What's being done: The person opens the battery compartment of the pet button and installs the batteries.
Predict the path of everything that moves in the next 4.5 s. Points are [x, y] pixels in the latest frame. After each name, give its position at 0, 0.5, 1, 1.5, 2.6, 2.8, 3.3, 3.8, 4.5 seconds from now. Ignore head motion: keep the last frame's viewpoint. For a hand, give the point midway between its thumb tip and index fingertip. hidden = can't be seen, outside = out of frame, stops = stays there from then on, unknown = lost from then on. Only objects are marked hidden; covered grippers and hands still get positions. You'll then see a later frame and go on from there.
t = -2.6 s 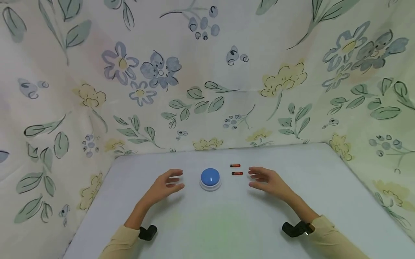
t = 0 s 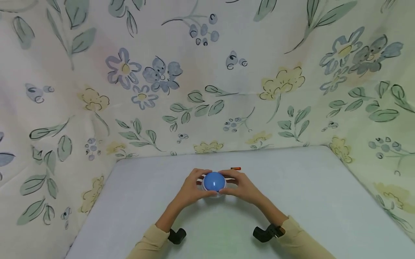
left hand: [215, 183] [214, 181] [213, 180] [214, 181] [216, 183] [215, 184] [210, 186] [207, 188] [211, 190]

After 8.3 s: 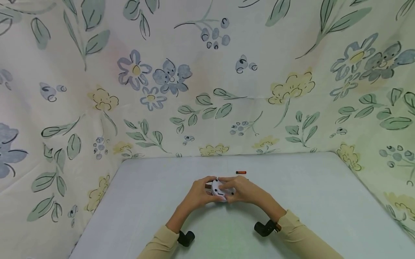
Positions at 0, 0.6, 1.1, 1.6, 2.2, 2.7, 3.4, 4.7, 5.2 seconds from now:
white battery cover: [222, 191] [223, 191] [223, 190] [223, 189] [226, 186] [233, 186] [255, 187] [261, 198] [261, 198]
right hand: [222, 194] [221, 196] [224, 194] [226, 191] [229, 189] [237, 188] [259, 189] [269, 193] [264, 186]

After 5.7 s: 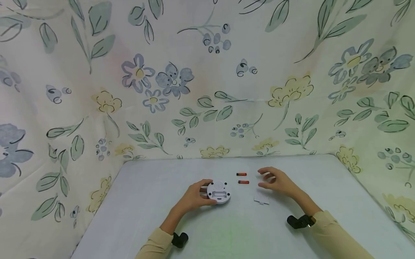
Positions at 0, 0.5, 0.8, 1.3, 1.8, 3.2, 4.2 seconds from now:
red and black battery: [241, 174] [241, 174] [241, 174] [242, 174] [243, 175] [243, 178] [226, 189]
right hand: [259, 180] [252, 174] [246, 173] [241, 176] [243, 176] [244, 180] [228, 188]

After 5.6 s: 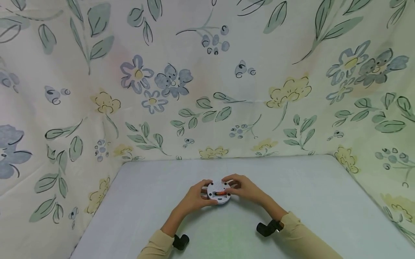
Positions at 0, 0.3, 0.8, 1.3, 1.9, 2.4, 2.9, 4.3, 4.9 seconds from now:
right hand: [223, 188] [222, 188] [220, 188] [219, 188] [231, 182] [244, 178] [246, 180] [248, 184] [246, 185]

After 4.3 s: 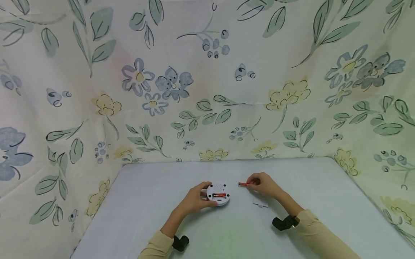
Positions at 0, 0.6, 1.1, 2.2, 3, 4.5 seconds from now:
red and black battery: [244, 184] [242, 184] [238, 180] [232, 181] [226, 181] [220, 190]
right hand: [248, 186] [246, 187] [242, 183] [233, 179] [226, 178] [216, 190]

